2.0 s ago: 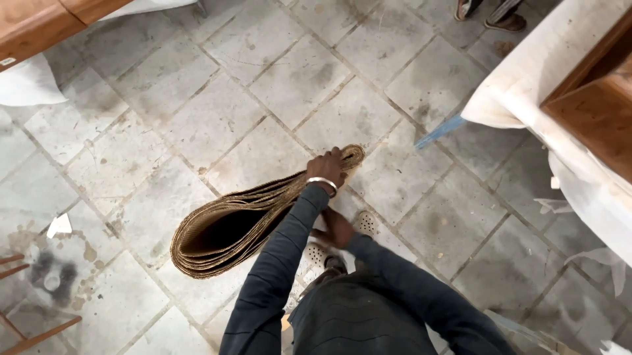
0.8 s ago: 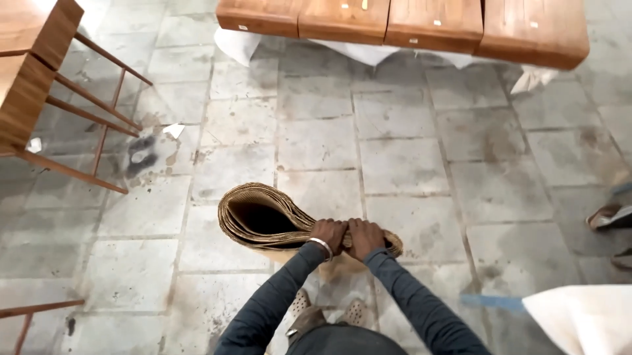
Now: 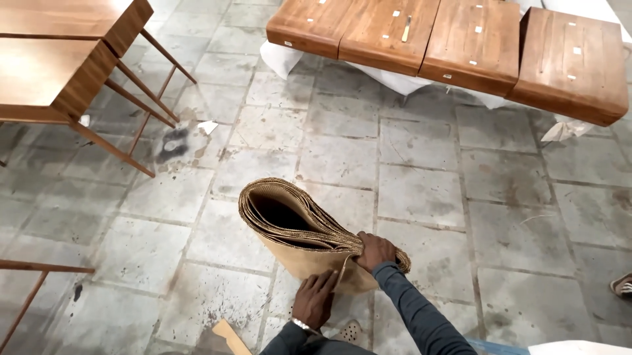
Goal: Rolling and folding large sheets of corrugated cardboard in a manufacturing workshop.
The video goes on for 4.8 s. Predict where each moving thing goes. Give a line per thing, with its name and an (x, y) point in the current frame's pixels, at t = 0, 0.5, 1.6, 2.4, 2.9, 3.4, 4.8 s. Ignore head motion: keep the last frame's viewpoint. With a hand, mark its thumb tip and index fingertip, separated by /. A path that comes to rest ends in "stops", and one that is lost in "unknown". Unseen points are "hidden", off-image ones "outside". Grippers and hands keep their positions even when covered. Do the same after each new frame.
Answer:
folded roll of brown corrugated cardboard: (311, 242) (313, 242) (335, 247) (334, 245) (327, 243) (338, 241) (323, 236)
left hand: (332, 296)/(335, 272) (322, 319)/(328, 296) (289, 299)/(291, 288) (283, 239)/(274, 239) (285, 227)/(277, 228) (316, 245)/(303, 214) (326, 258)/(337, 236)
right hand: (354, 255)/(360, 237) (361, 255)/(360, 239) (373, 265)/(381, 243) (376, 270)/(388, 248) (362, 280)/(369, 262) (362, 287)/(368, 267) (358, 284)/(368, 268)

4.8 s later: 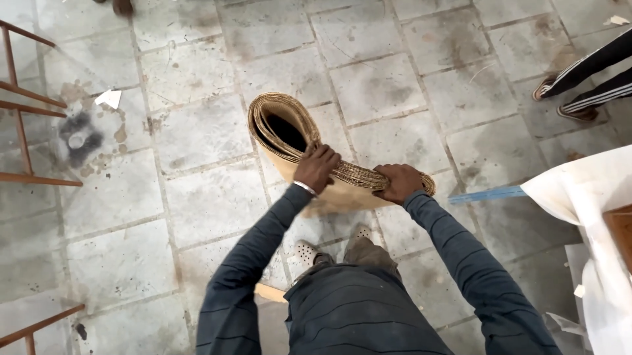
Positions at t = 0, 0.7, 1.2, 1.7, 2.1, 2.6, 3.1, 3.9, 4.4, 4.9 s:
folded roll of brown corrugated cardboard: (321, 163) (316, 169) (310, 173) (320, 176) (327, 174) (331, 172) (331, 173) (319, 172) stops
left hand: (333, 183)/(338, 156) (333, 188)/(338, 171) (348, 190)/(342, 169) (356, 191)/(345, 169) (356, 189)/(351, 166) (357, 190)/(349, 166) (355, 193)/(349, 169) (348, 194)/(345, 172) stops
right hand: (373, 194)/(377, 174) (373, 185)/(378, 169) (373, 185)/(373, 167) (368, 189)/(369, 162) (362, 185)/(358, 157) (357, 187)/(358, 158) (353, 192)/(355, 163) (354, 189)/(351, 170) (351, 189)/(349, 170) (352, 195)/(350, 170)

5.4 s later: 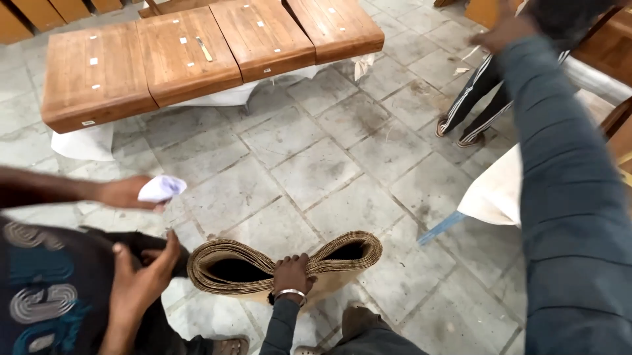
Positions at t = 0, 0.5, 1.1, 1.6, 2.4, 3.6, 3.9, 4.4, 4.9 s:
left hand: (171, 257)/(189, 238) (313, 279)/(303, 262) (313, 272)/(308, 256) (298, 260)/(294, 251) (299, 265)/(285, 244) (277, 329)/(274, 315) (262, 332)/(259, 316) (255, 330)/(249, 328) (233, 294)/(229, 294)
right hand: (469, 42)/(499, 3) (517, 5)/(519, 4) (328, 275)/(299, 239) (314, 268)/(304, 246) (307, 266)/(303, 249) (306, 274)/(299, 250) (304, 273)/(299, 252) (304, 272)/(297, 250) (298, 281)/(290, 262)

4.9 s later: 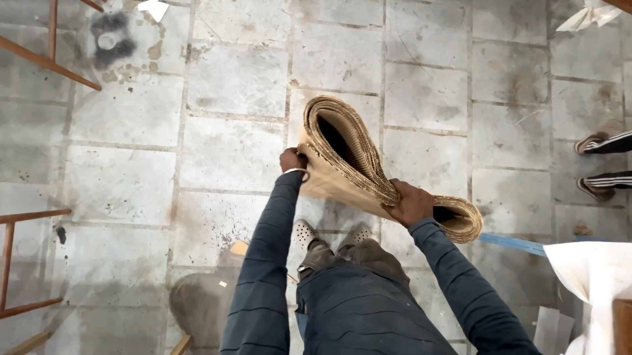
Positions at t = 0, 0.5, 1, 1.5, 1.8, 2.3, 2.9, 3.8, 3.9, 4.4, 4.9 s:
folded roll of brown corrugated cardboard: (370, 177) (370, 174) (369, 179) (372, 172) (375, 169) (369, 170) (381, 171) (385, 171) stops
left hand: (303, 153)/(299, 149) (313, 144)/(312, 146) (307, 153)/(305, 156) (322, 169)/(301, 161) (381, 193)/(375, 160) (384, 178)/(394, 160) (387, 188)/(393, 170) (386, 184)/(391, 165) stops
right hand: (381, 204)/(387, 183) (378, 205)/(385, 183) (382, 205)/(388, 185) (380, 197)/(389, 180) (381, 194)/(390, 177) (376, 192)/(389, 173) (437, 234)/(444, 177) (445, 232)/(460, 213) (446, 231)/(459, 205) (445, 236)/(467, 197) (448, 226)/(459, 207)

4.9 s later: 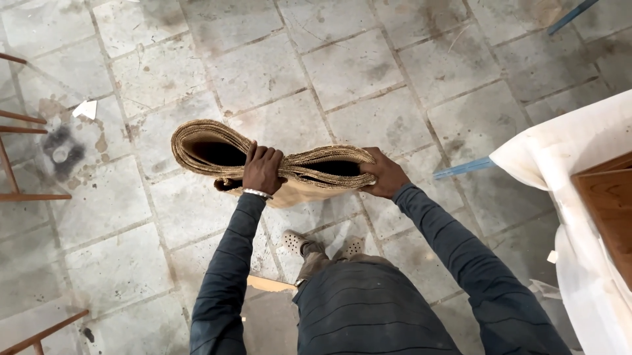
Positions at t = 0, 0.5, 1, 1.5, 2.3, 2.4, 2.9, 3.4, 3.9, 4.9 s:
folded roll of brown corrugated cardboard: (273, 166) (272, 163) (272, 156) (272, 148) stops
left hand: (285, 179)/(279, 160) (347, 217)/(350, 175) (365, 198)/(351, 171) (361, 171)/(349, 171) (362, 185)/(352, 166) (362, 188)/(352, 169) (368, 203)/(356, 173) (352, 192)/(356, 177) (352, 193)/(356, 174) (346, 192)/(356, 175)
right hand: (357, 190)/(356, 169) (354, 189)/(358, 169) (371, 176)/(364, 152) (354, 157)/(359, 142) (354, 154)/(359, 143) (354, 154)/(358, 143) (352, 159)/(352, 146) (357, 165)/(354, 152) (356, 158)/(353, 152) (361, 160)/(357, 153)

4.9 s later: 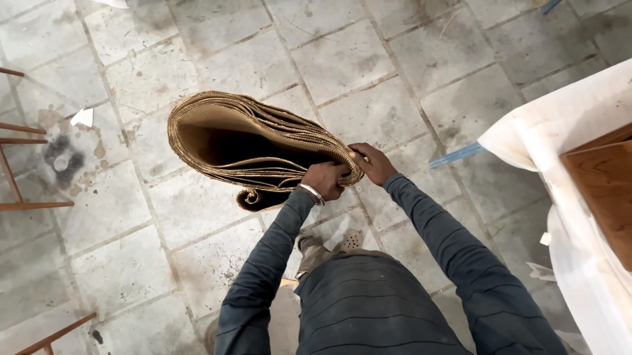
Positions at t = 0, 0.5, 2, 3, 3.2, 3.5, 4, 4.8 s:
folded roll of brown corrugated cardboard: (262, 148) (257, 147) (306, 183) (222, 156) (239, 156) (219, 150) (207, 171) (203, 189)
left hand: (339, 187)/(348, 170) (338, 187)/(347, 173) (310, 191)/(311, 176) (291, 215)/(307, 193) (283, 210)/(300, 192) (275, 217)/(298, 192) (282, 215)/(284, 195) (285, 168)/(272, 155)
right hand: (352, 154)/(349, 147) (347, 200)/(343, 148) (388, 215)/(393, 193) (297, 219)/(313, 203) (291, 214)/(307, 200) (281, 221)/(295, 205) (288, 215)/(294, 195) (289, 163)/(280, 146)

